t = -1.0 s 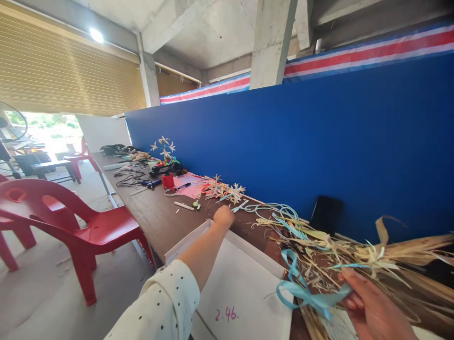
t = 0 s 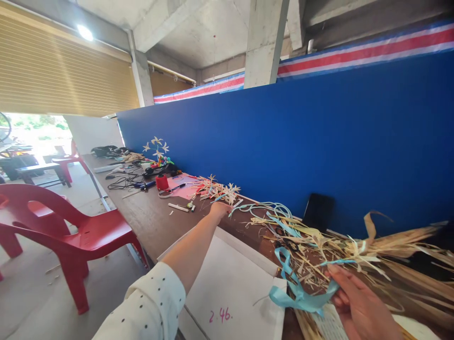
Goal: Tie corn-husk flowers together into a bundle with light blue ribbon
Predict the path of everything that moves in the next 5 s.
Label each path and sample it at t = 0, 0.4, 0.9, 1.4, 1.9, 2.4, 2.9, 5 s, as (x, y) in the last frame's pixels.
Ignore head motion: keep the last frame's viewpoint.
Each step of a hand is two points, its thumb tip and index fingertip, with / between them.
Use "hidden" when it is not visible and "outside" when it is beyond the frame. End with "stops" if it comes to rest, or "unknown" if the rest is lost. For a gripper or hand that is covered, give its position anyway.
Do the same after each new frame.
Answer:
small corn-husk flower: (232, 195) (279, 217) (318, 244) (321, 244) (321, 244) (324, 246) (325, 240) (318, 244)
left hand: (233, 207)/(230, 211) (280, 228)/(275, 229) (321, 264)/(315, 263) (320, 261)/(316, 261) (321, 262)/(316, 263) (321, 263)/(321, 264) (322, 257)/(319, 257) (323, 265)/(328, 259)

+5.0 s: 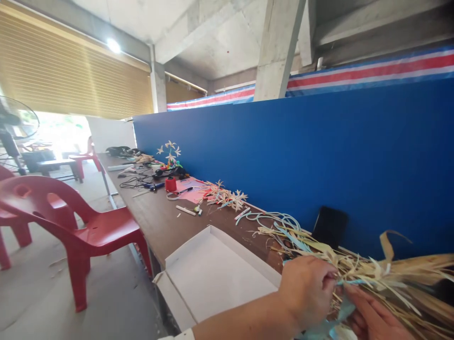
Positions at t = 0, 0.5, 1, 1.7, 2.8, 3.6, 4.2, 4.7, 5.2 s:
small corn-husk flower: (332, 259) (315, 243) (325, 258) stops
left hand: (338, 281)/(343, 276) (323, 264)/(317, 258) (330, 276)/(322, 274) (332, 279)/(325, 278) (330, 277)/(328, 276) (324, 275)/(327, 279) (323, 275)/(325, 278) (324, 275)/(326, 277) (324, 281)/(325, 284)

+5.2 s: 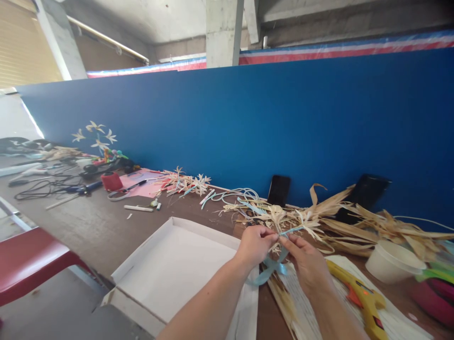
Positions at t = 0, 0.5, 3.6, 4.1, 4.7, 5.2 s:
yellow hot glue gun: (364, 296) (364, 296) hidden hidden (349, 281) (337, 274)

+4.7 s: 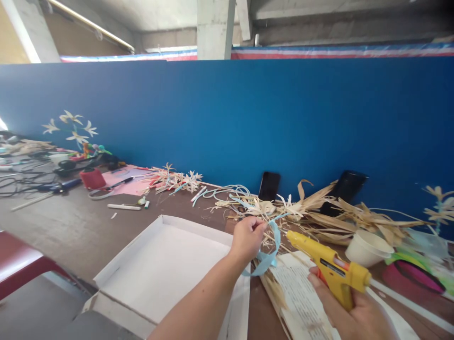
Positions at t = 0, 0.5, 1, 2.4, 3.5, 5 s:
yellow hot glue gun: (333, 267) (323, 262) (320, 258) (354, 270) (339, 280) (339, 280)
right hand: (313, 277)/(311, 274) (307, 268)/(306, 266) (302, 266)/(302, 267) (335, 269)/(334, 267) unknown

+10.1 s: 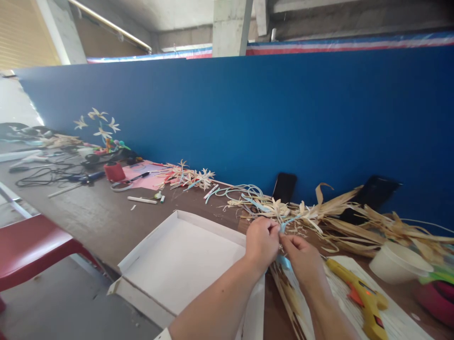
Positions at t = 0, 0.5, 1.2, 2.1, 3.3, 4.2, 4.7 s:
corn-husk flower stem with light blue ribbon: (287, 224) (288, 223) (288, 221) (296, 229) (298, 230) (293, 232) (303, 233)
small corn-husk flower: (277, 210) (278, 209) (275, 209) (283, 214) (285, 216) (281, 217) (293, 219)
left hand: (276, 227)/(280, 232) (277, 226)/(281, 230) (276, 225)/(279, 228) (283, 231)/(286, 237) (283, 233)/(290, 236) (282, 228)/(281, 233) (276, 216)/(279, 225)
right hand: (280, 235)/(281, 246) (279, 232)/(283, 245) (268, 248)/(267, 241) (289, 231)/(289, 231) (287, 234)/(291, 233) (284, 235)/(285, 234) (297, 232)/(300, 236)

